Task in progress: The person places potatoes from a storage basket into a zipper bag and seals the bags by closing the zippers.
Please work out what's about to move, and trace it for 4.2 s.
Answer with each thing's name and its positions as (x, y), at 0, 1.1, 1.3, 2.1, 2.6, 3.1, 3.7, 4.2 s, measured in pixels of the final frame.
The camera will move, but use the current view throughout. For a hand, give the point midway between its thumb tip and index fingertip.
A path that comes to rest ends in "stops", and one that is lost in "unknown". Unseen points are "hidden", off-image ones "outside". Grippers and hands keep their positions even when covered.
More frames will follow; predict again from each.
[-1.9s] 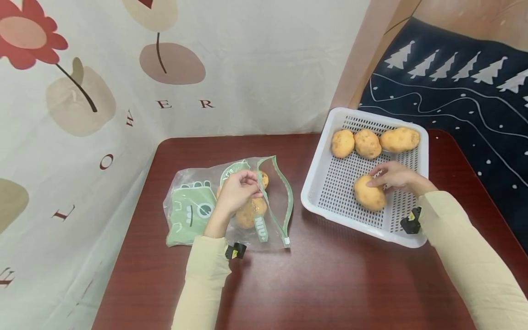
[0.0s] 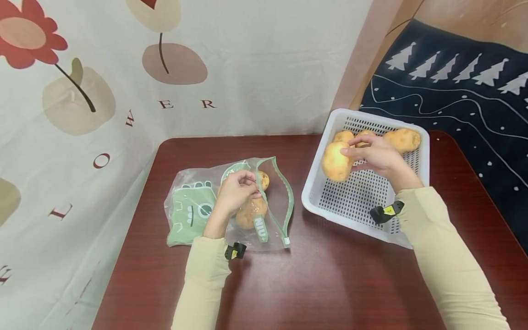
large round potato: (337, 161) (293, 175) (290, 177) (276, 191) (268, 198) (265, 202) (258, 203) (265, 208)
right hand: (337, 148) (293, 161) (288, 164) (272, 180) (264, 189) (262, 191) (261, 194) (265, 196)

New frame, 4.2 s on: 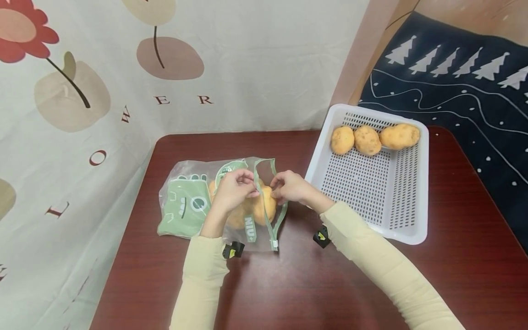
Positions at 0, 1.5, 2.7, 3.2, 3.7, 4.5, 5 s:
right hand: (263, 193) (275, 179) (338, 134) (356, 139) (368, 139) (404, 126) (409, 127)

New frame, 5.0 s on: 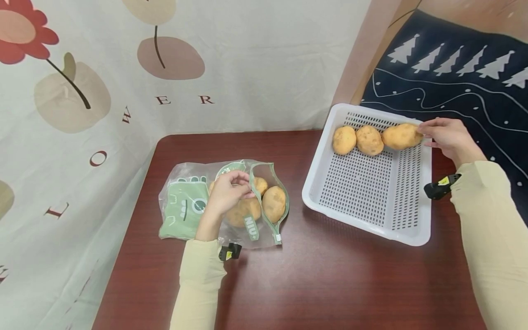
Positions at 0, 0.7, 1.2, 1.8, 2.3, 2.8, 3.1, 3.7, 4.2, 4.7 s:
long oval potato: (403, 137) (401, 138) (396, 152) (393, 154) (389, 158) (379, 165) (380, 165) (376, 168) (375, 171) (371, 171)
right hand: (411, 127) (411, 128) (402, 136) (392, 140) (394, 143) (387, 152) (386, 151) (381, 156) (377, 159) (372, 162)

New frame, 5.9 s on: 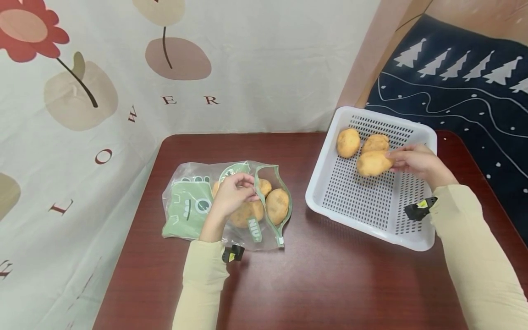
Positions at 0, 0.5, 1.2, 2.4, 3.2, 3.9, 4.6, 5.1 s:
long oval potato: (375, 163) (367, 150) (340, 147) (285, 179) (271, 186) (263, 190) (254, 194) (254, 195)
right hand: (379, 155) (373, 139) (346, 137) (287, 168) (270, 178) (262, 181) (258, 187) (261, 187)

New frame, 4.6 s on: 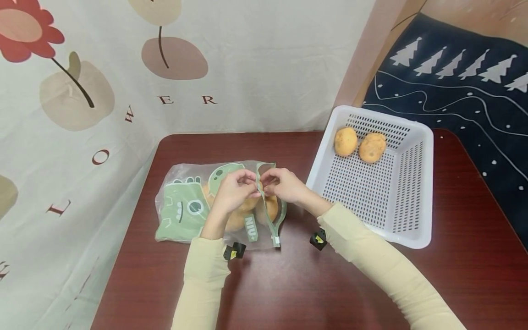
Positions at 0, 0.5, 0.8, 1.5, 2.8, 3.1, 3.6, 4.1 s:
right hand: (255, 186) (259, 187) (263, 180) (280, 157) (344, 140) (352, 143) (367, 143) (373, 147)

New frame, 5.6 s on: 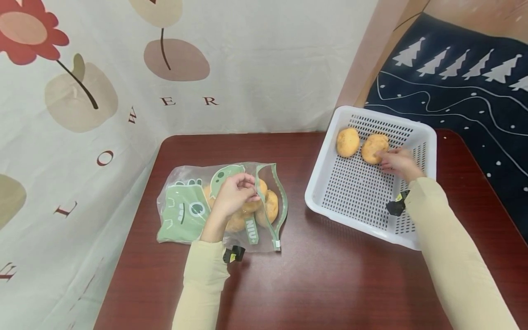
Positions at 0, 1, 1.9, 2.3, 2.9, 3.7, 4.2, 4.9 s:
medium speckled potato: (375, 148) (374, 149) (371, 148) (370, 148) (373, 148) (375, 148) (371, 144) (360, 139)
right hand: (376, 152) (376, 153) (373, 151) (373, 150) (377, 150) (379, 143) (376, 138) (367, 131)

